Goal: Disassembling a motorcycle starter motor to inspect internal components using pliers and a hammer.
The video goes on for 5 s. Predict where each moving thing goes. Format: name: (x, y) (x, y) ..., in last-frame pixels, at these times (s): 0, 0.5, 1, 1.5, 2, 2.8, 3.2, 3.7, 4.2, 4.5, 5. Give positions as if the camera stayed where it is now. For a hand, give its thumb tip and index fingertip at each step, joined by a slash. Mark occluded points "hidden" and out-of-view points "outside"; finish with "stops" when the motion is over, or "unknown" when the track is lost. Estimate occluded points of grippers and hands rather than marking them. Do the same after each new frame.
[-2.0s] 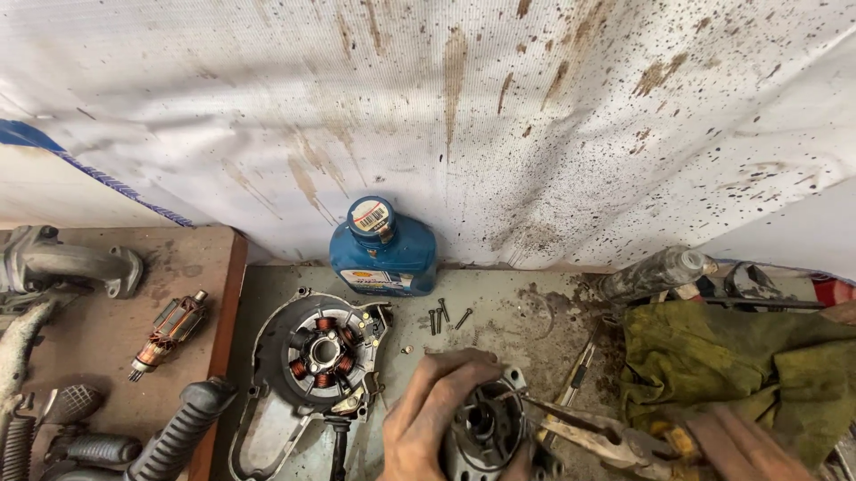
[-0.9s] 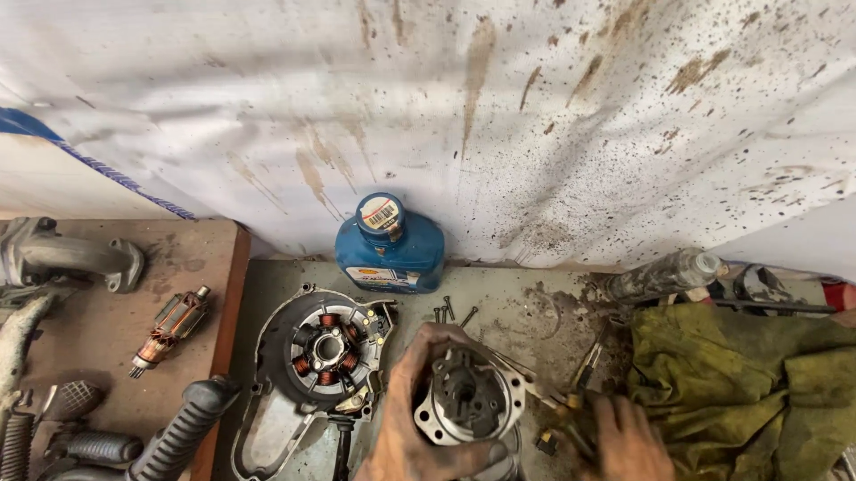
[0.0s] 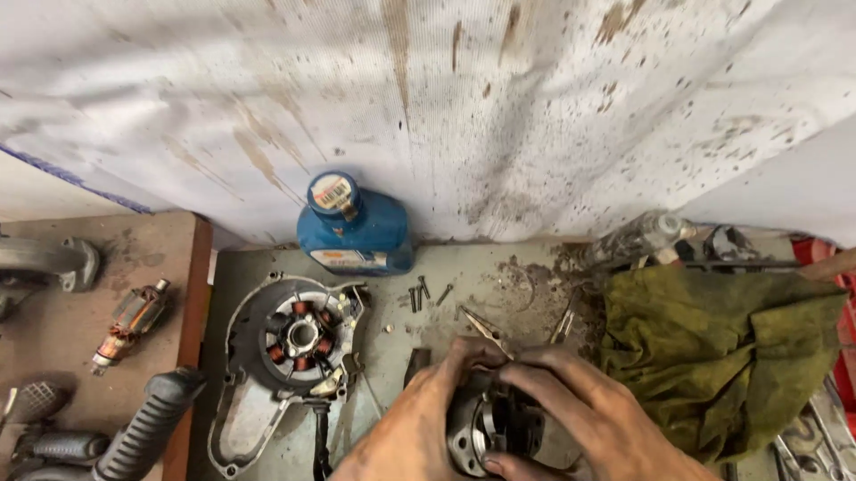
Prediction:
silver starter motor end housing with brush plate: (492, 425) outside outside outside outside (484, 471) (471, 420) (470, 399) (458, 395) (457, 388) (454, 387)
left hand: (484, 442)/(468, 357) outside/(501, 450) outside/(485, 437) outside/(482, 444) (453, 472)/(468, 430) (465, 427)/(481, 412) (451, 385)/(464, 362) (457, 382)/(462, 346) (441, 372)/(461, 349) (442, 364)/(462, 340) (441, 361)/(460, 339)
right hand: (502, 462)/(503, 379) outside/(500, 460) outside/(513, 463) outside/(514, 480) outside/(495, 442) (515, 466)/(497, 402) (495, 412)/(483, 361) (497, 395)/(491, 355) (490, 389)/(482, 352) (486, 383)/(493, 358) (483, 382)/(486, 357)

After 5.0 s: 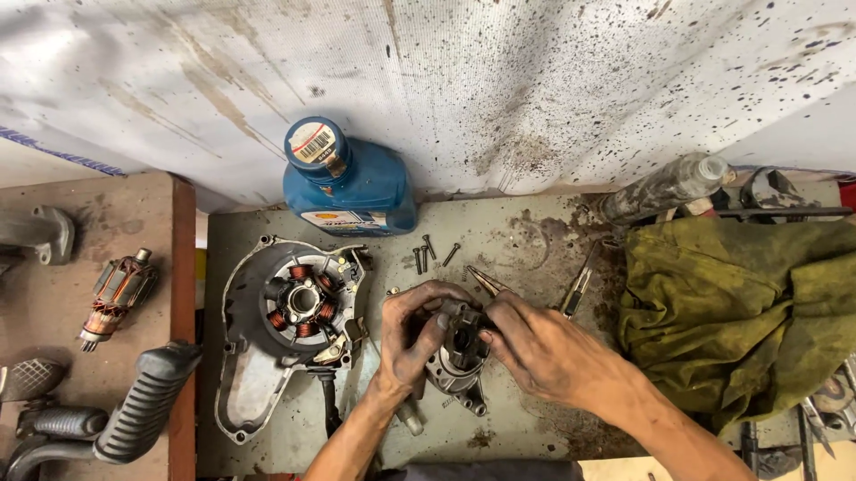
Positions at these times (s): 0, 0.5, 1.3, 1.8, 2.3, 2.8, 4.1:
silver starter motor end housing with brush plate: (457, 350) (438, 324) (454, 340) (436, 330) (478, 396) (485, 413) (471, 357)
left hand: (443, 323)/(463, 299) (401, 291)/(432, 270) (402, 307)/(438, 290) (414, 318)/(416, 295) (450, 411)/(450, 399) (462, 421)/(460, 414) (478, 354)/(454, 320)
right hand: (489, 343)/(491, 317) (468, 394)/(484, 291) (468, 398)/(507, 332) (484, 367)/(499, 331) (528, 397)/(541, 394) (552, 433)/(543, 409) (529, 349)/(532, 331)

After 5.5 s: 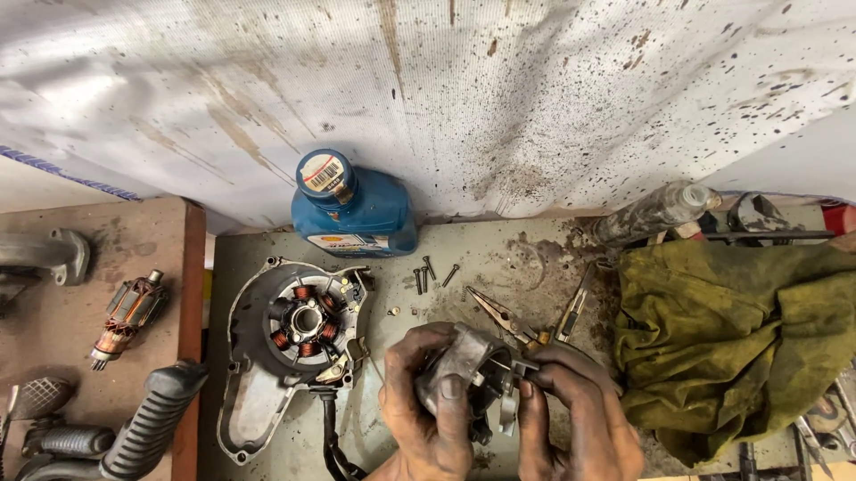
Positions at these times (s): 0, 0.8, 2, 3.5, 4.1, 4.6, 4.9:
silver starter motor end housing with brush plate: (468, 378) (476, 378) (469, 374) (475, 372) (488, 379) (495, 389) (494, 389)
left hand: (450, 374)/(437, 336) (429, 348)/(444, 327) (446, 338)/(447, 323) (455, 330)/(456, 322) (461, 346)/(469, 322) (472, 364)/(492, 332) (474, 366)/(495, 333)
right hand: (532, 383)/(544, 375) (512, 386)/(529, 377) (510, 380)/(518, 367) (512, 375)/(521, 359) (526, 378)/(534, 346) (525, 403)/(540, 362) (522, 406)/(540, 364)

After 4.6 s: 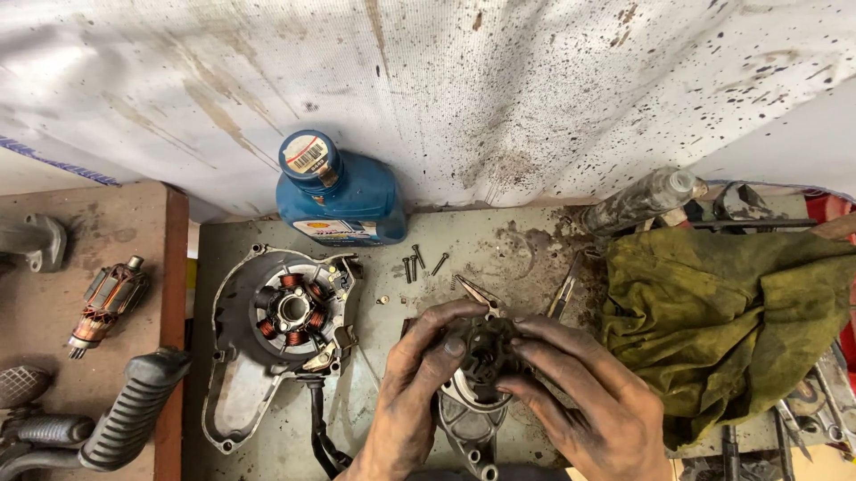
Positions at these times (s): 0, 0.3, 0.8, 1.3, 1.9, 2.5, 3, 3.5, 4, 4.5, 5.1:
silver starter motor end housing with brush plate: (479, 371) (479, 371) (482, 373) (487, 381) (490, 388) (482, 381) (479, 378) (477, 350) (445, 339) (433, 325) (416, 323)
long-nose pliers with yellow and dark handles: (481, 297) (481, 297) (481, 297) (481, 297) (481, 297) (481, 297) (481, 297) (481, 297) (528, 336) (593, 372) (573, 382)
left hand: (456, 347)/(477, 315) (459, 349)/(480, 317) (468, 354)/(482, 319) (482, 360)/(494, 321) (465, 370)/(487, 326) (504, 425)/(493, 332) (499, 433)/(480, 333) (464, 351)/(462, 294) (442, 342)/(428, 289) (426, 318)/(420, 276) (472, 355)/(391, 290)
right hand: (509, 386)/(524, 344) (506, 388)/(524, 346) (509, 387)/(526, 349) (518, 393)/(531, 355) (520, 398)/(530, 363) (520, 404)/(531, 369) (522, 397)/(538, 348) (546, 367)/(553, 327) (540, 378)/(555, 347) (623, 418)/(620, 379) (591, 428)/(605, 383)

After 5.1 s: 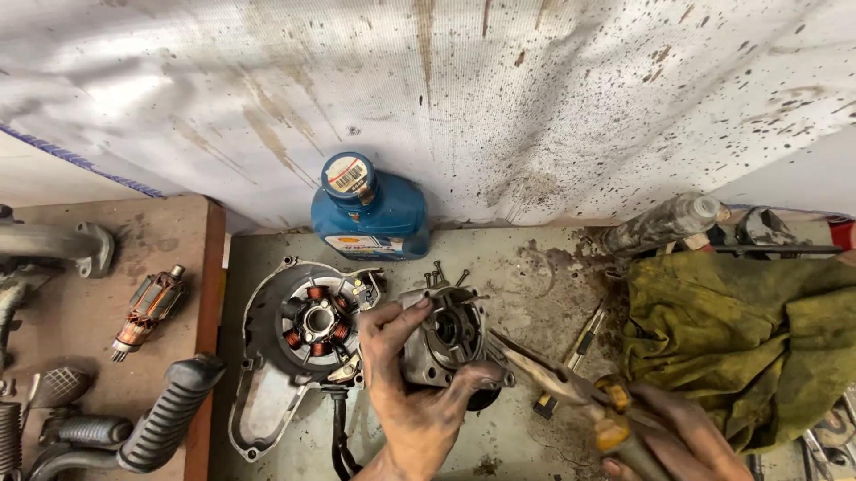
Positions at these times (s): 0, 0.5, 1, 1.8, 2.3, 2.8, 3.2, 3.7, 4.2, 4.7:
silver starter motor end housing with brush plate: (448, 341) (450, 351) (460, 357) (474, 369) (483, 379) (479, 396) (468, 383) (464, 386) (463, 392) (459, 421)
long-nose pliers with yellow and dark handles: (598, 404) (609, 394) (633, 420) (602, 389) (597, 392) (601, 408) (604, 412) (607, 409) (618, 455) (597, 455)
left hand: (501, 373)/(425, 308) (463, 375)/(428, 305) (493, 392)/(443, 315) (497, 409)/(461, 323) (518, 424)/(496, 318) (507, 444)/(474, 332) (500, 418)/(479, 327) (511, 411)/(465, 320) (497, 409)/(470, 360) (467, 446)/(494, 396)
right hand: (614, 452)/(627, 406) (629, 434)/(643, 412) (648, 449)/(656, 416) (627, 425)/(641, 392) (631, 449)/(616, 357) (616, 457)/(617, 369) (638, 434)/(636, 367) (622, 444)/(625, 367) (660, 452)/(632, 421) (676, 457)/(648, 432)

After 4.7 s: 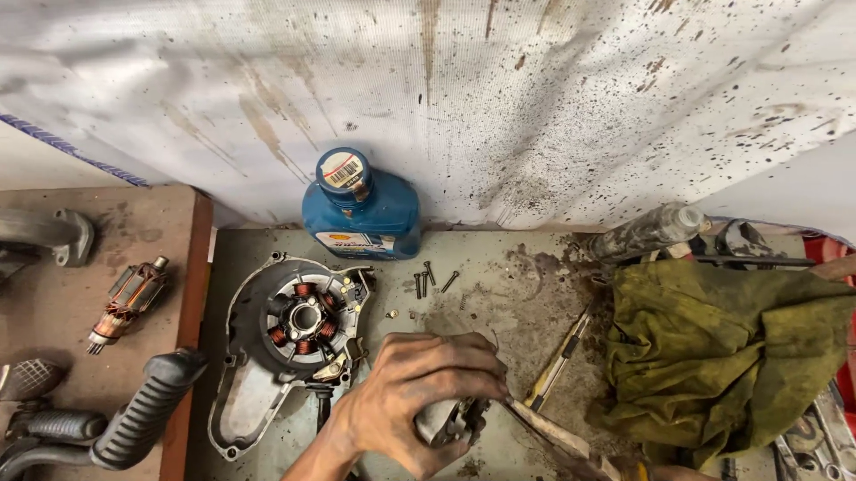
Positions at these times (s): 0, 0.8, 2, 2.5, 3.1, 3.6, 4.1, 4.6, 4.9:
silver starter motor end housing with brush plate: (455, 414) (468, 409) (468, 386) (470, 393) (481, 407) (489, 416) stops
long-nose pliers with yellow and dark handles: (582, 450) (602, 461) (609, 432) (605, 444) (601, 441) (600, 443) (603, 450) (604, 457) (609, 466)
left hand: (462, 439)/(492, 390) (466, 449)/(509, 395) (494, 395)/(483, 346) (493, 406)/(490, 359) (494, 413)/(520, 371) (494, 411)/(529, 375) (499, 420)/(531, 387) (529, 433)/(528, 382) (541, 454)/(537, 392)
right hand: (657, 454)/(631, 429) (644, 450)/(620, 433) (642, 428)/(614, 401) outside/(611, 409) outside/(610, 421) outside/(596, 418) outside/(598, 425) outside/(603, 431) outside/(602, 437)

